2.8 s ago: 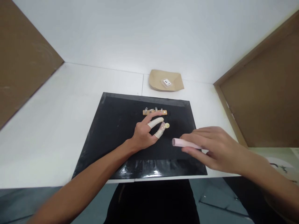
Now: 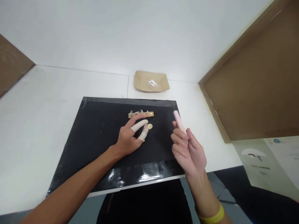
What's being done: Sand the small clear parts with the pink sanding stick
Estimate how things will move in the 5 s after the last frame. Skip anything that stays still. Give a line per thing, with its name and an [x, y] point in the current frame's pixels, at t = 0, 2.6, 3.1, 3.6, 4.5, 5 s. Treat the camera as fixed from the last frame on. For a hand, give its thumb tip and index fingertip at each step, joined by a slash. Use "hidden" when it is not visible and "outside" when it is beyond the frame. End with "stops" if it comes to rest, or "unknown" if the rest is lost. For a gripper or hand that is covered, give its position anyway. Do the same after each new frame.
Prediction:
pink sanding stick: [181, 126] [157, 180] [159, 186] [162, 180] [187, 156] [179, 169]
small clear plastic part: [146, 128] [152, 133] [154, 136] [154, 135] [156, 138] [156, 142]
left hand: [146, 127]/[149, 122] [152, 131]/[150, 122] [154, 135]/[151, 122] [154, 136]/[152, 124] [155, 138]/[155, 121] [156, 142]/[155, 122]
right hand: [185, 129]/[176, 125] [164, 146]/[165, 146] [162, 146]/[165, 141] [167, 145]/[170, 142] [173, 145]/[174, 143] [172, 147]/[173, 141]

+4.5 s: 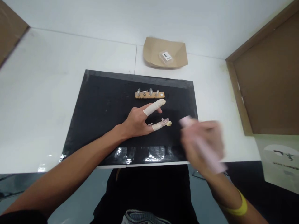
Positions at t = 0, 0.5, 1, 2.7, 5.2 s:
pink sanding stick: [203, 145] [190, 157] hidden hidden [173, 159]

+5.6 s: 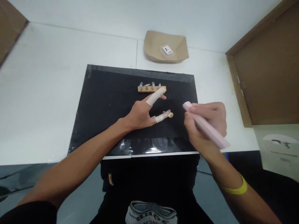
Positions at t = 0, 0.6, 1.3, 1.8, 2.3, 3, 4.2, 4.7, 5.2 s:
pink sanding stick: [206, 126] [192, 128] [191, 128] [197, 136] [172, 156] [192, 149] hidden [182, 158] [172, 161]
left hand: [164, 114]/[164, 88] [164, 112]/[164, 90] [164, 112]/[165, 90] [164, 113]/[164, 89] [166, 117]/[168, 93] [168, 115]/[167, 93] [167, 115]/[168, 90] [168, 119]/[166, 89] [168, 118]/[170, 94]
right hand: [184, 113]/[183, 114] [175, 122]/[178, 117] [177, 124]/[181, 118] [178, 129]/[180, 124] [183, 126]/[180, 131] [190, 125]/[192, 119] unknown

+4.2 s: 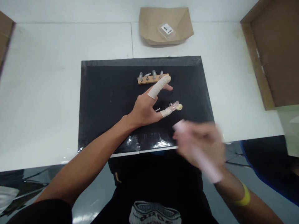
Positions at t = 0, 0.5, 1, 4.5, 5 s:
pink sanding stick: hidden [196, 153] [184, 157] hidden [204, 145]

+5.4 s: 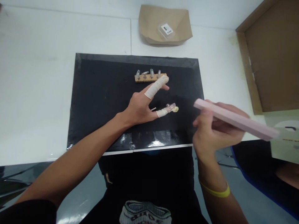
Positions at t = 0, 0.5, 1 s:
pink sanding stick: [235, 119] [197, 123] [199, 126]
right hand: [194, 116]/[206, 108] [178, 122]/[184, 114] [179, 124]/[186, 116]

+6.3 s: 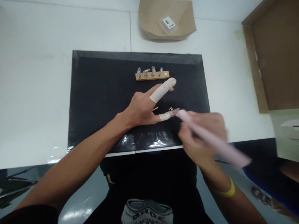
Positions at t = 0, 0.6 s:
pink sanding stick: [213, 138] [182, 153]
right hand: [173, 131]/[177, 122] [177, 124]/[176, 125]

